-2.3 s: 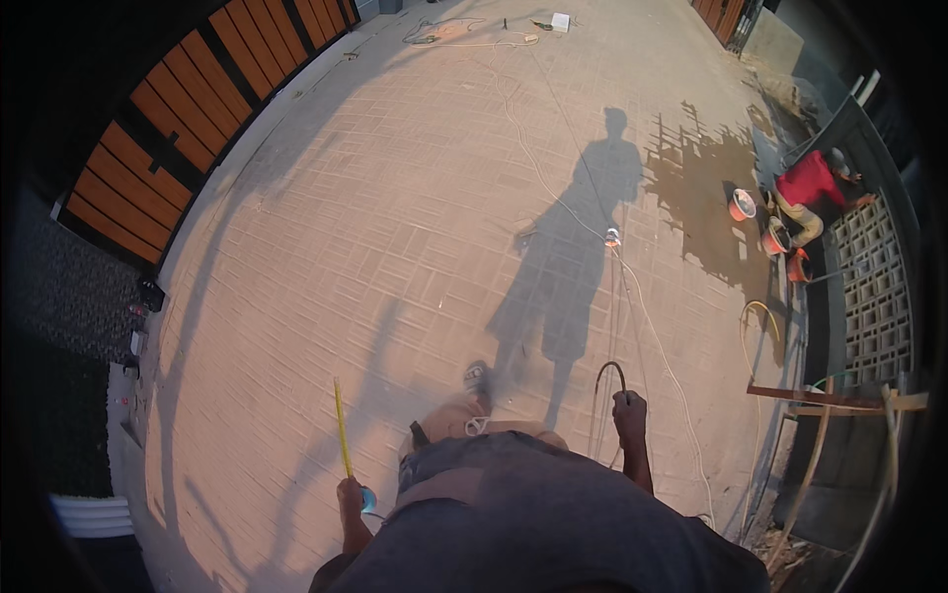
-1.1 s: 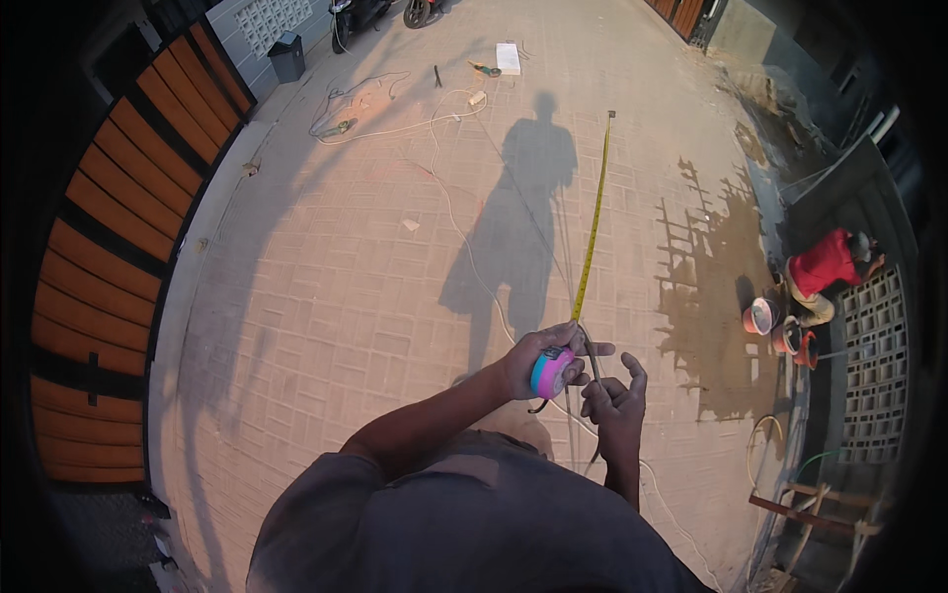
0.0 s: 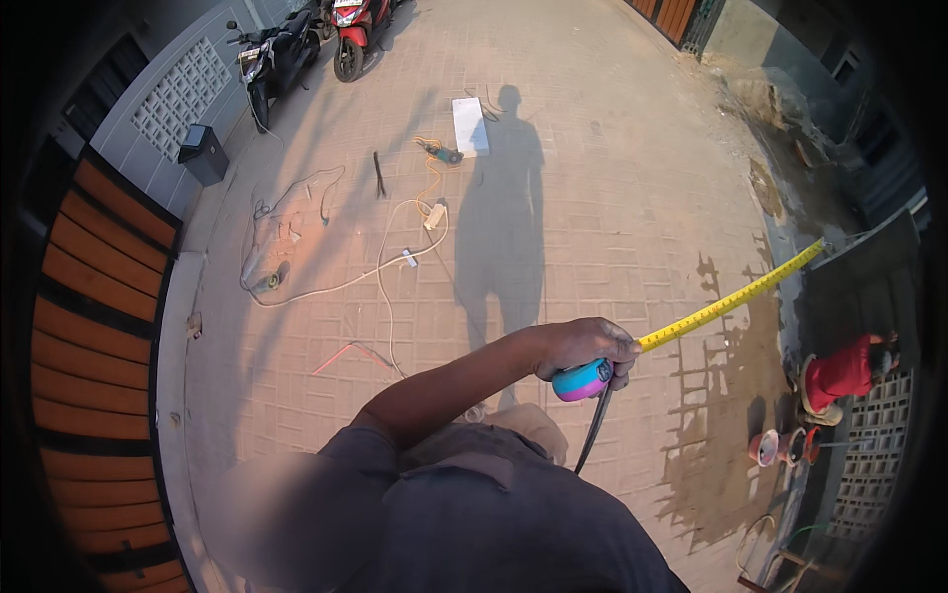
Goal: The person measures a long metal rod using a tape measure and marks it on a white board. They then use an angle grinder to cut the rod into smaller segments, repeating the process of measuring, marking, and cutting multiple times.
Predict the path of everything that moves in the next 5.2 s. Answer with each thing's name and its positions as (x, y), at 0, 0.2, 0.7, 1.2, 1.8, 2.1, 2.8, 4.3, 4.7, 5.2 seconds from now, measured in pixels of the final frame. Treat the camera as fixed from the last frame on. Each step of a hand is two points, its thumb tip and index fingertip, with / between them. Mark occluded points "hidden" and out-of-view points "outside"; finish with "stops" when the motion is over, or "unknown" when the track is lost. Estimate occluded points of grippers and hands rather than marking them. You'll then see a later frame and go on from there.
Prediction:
blue and pink tape measure: (582, 381) (607, 255) (468, 130) (373, 214) (377, 166) (361, 139) (371, 26) (398, 36) (398, 43) (404, 56)
long looped metal rod: (595, 423) (649, 387) (636, 238) (600, 156) (550, 114) (544, 100) (492, 68) (530, 116) stops
left hand: (645, 342)/(622, 366) (657, 219)/(640, 246) (472, 105)/(477, 116) (368, 195)/(372, 206) (371, 152)/(370, 165) (366, 134)/(363, 145) (380, 22)/(378, 26) (409, 39)/(407, 40) (409, 47)/(406, 48) (417, 60)/(416, 61)
right hand: (577, 443)/(582, 445) (583, 417)/(586, 423) (599, 300)/(600, 307) (584, 156)/(578, 162) (546, 88)/(542, 93) (539, 71)/(535, 76) (498, 38)/(500, 44) (397, 64)/(400, 72) (392, 76)/(395, 85) (400, 97)/(405, 106)

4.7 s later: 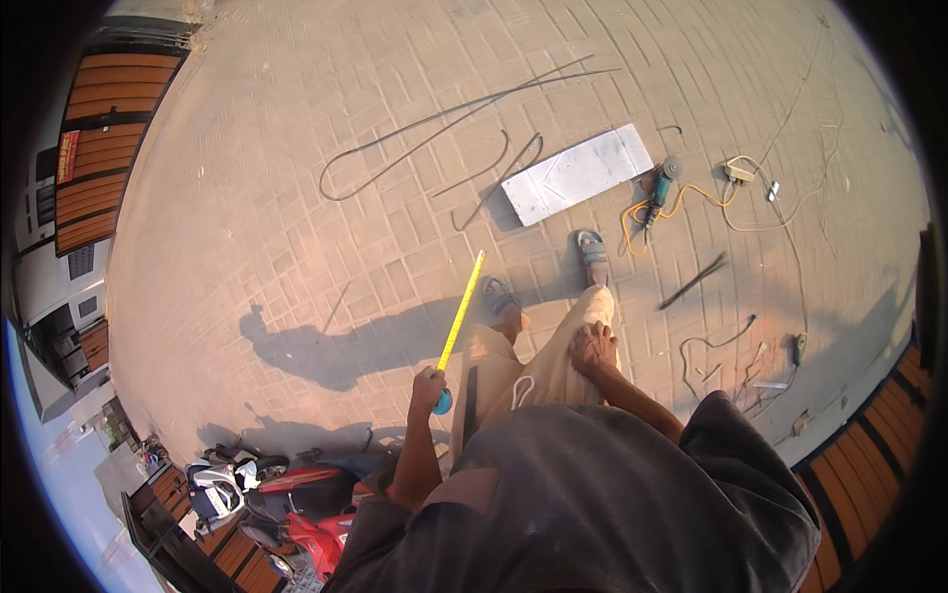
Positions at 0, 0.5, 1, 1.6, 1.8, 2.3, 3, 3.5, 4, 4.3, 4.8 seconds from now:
blue and pink tape measure: (441, 400) (467, 367) (442, 276) (441, 232) (432, 240) (443, 236) (428, 230) (412, 222) (421, 216) (423, 216) (413, 224)
metal rod with tight hook: (501, 178) (501, 178) (501, 178) (501, 178) (501, 178) (498, 174) (566, 178) (561, 186) stops
metal rod with curved end: (478, 172) (478, 172) (478, 172) (478, 172) (478, 172) (478, 172) (478, 172) (478, 172) (499, 155) (493, 159) (492, 161)
left hand: (441, 371)/(444, 376) (463, 336)/(463, 340) (437, 251)/(439, 256) (442, 211)/(443, 214) (432, 220)/(433, 222) (447, 213)/(448, 214) (438, 208)/(436, 213) (423, 206)/(420, 207) (432, 202)/(430, 203) (435, 201)/(432, 201) (422, 207)/(420, 208)
right hand: (572, 348)/(585, 329) (600, 305)/(607, 289) (612, 252)/(621, 241) (576, 154)/(576, 153) (531, 141)/(526, 138) (526, 141)/(523, 141) (634, 157)/(630, 152) (623, 144)/(620, 140) (502, 156)/(496, 150) stops

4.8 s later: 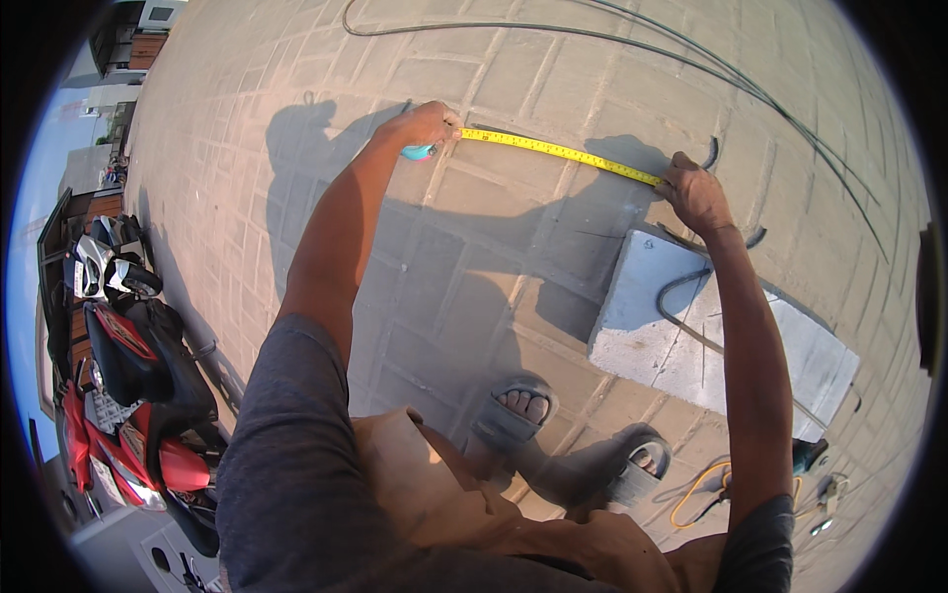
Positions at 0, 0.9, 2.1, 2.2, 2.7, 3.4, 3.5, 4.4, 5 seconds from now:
blue and pink tape measure: (418, 151) (413, 142) (421, 147) (416, 151) (380, 214) (396, 208) (407, 202) (392, 204) (384, 206)
metal rod with curved end: (667, 176) (654, 175) (660, 178) (658, 178) (597, 164) (852, 264) (862, 326) (777, 354) (774, 359)
left hand: (458, 137)/(455, 137) (440, 135)/(447, 129) (464, 129)/(448, 126) (458, 132)/(443, 131) (420, 183)/(410, 183) (409, 206)/(402, 189) (406, 207)/(403, 190) (668, 219)/(702, 179) (406, 181)/(370, 150)
right hand: (663, 187)/(669, 182) (643, 185)/(647, 177) (646, 190)/(650, 179) (644, 191)/(647, 179) (654, 182)/(659, 177) (861, 294)/(856, 274) (863, 347)/(861, 330) (801, 376)/(800, 362) (817, 383)/(828, 368)

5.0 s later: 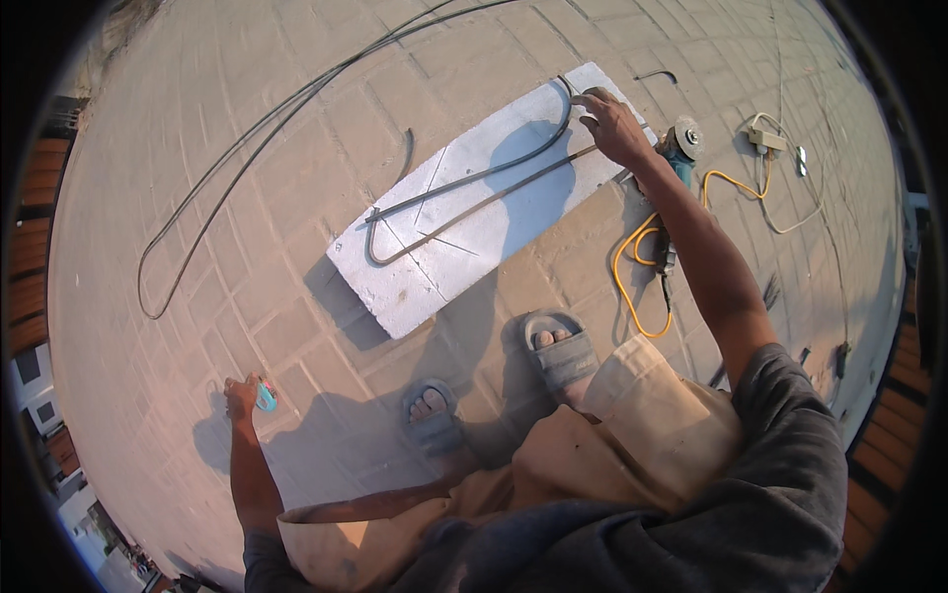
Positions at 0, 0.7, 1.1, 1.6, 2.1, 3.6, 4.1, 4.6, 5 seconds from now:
blue and pink tape measure: (264, 397) (260, 395) (325, 273) (418, 263) (480, 219) (510, 264) (449, 217) (452, 214) (458, 214)
left hand: (256, 371)/(224, 376) (264, 374)/(259, 378) (289, 244)/(324, 260) (418, 257)/(414, 255) (520, 245)/(489, 201) (531, 265)/(499, 277) (456, 218)/(446, 212) (462, 213)/(450, 210) (454, 211)/(443, 209)
right hand: (582, 119)/(571, 101) (585, 140)/(577, 123) (386, 305)/(346, 231) (429, 272)/(421, 240) (528, 209)/(503, 187) (531, 249)/(530, 249) (648, 123)/(645, 120) stops

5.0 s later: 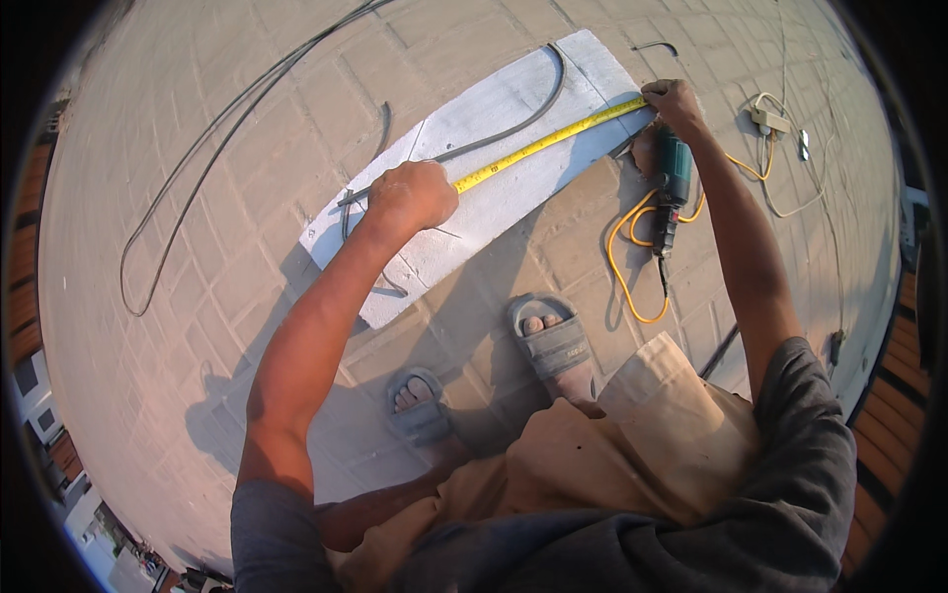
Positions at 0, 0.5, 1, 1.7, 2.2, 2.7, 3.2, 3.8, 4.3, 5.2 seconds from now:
blue and pink tape measure: (444, 193) (455, 196) (453, 198) (459, 314) (321, 371) hidden hidden hidden (323, 389) (323, 389)
metal rod with tight hook: (489, 166) (488, 169) (482, 171) (460, 186) (455, 188) (485, 162) (470, 178) (479, 168) (483, 168) (489, 165)
metal rod with curved end: (474, 145) (474, 145) (474, 145) (474, 145) (474, 145) (473, 146) (411, 102) (350, 117) stops
left hand: (439, 191)/(428, 188) (445, 202)/(440, 199) (447, 202)/(440, 203) (474, 334)/(451, 313) (351, 396)/(331, 362) (468, 168)/(471, 152) (417, 108)/(407, 108) (469, 160)/(463, 149) (483, 167)/(469, 163) (488, 171)/(475, 173)
right hand: (644, 96)/(641, 91) (520, 142)/(518, 139) (501, 159)/(503, 153) (504, 157)/(501, 148) (502, 157)/(500, 149) (494, 162)/(499, 154) (503, 162)/(499, 160) (496, 160)/(495, 154) (495, 162)/(496, 153) (531, 237)/(527, 234)

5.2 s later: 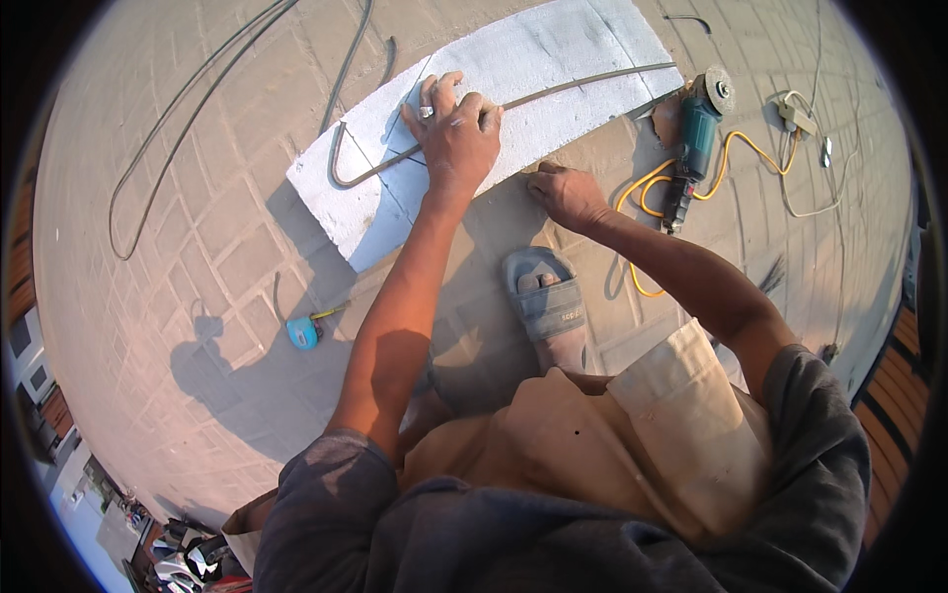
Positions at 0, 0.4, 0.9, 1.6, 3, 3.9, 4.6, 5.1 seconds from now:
metal rod with tight hook: (501, 107) (499, 109) (498, 109) (496, 109) (529, 102) (529, 102) (529, 102) (535, 86)
teal angle grinder: (696, 142) (696, 142) (696, 142) (696, 142) (608, 144) (489, 173) (519, 149) (518, 154)
left hand: (499, 114)/(485, 115) (495, 115)/(482, 117) (493, 115)/(482, 115) (492, 118)/(481, 113) (608, 88)/(623, 101) (467, 129)/(483, 128) (531, 125)/(515, 119) (426, 139)/(417, 121)
right hand: (537, 190)/(533, 187) (535, 171)/(537, 167) (512, 111)/(516, 106) (564, 162)/(583, 162) (653, 175)/(614, 137) (542, 236)/(516, 243) (512, 211)/(521, 165) (510, 192)/(515, 159)

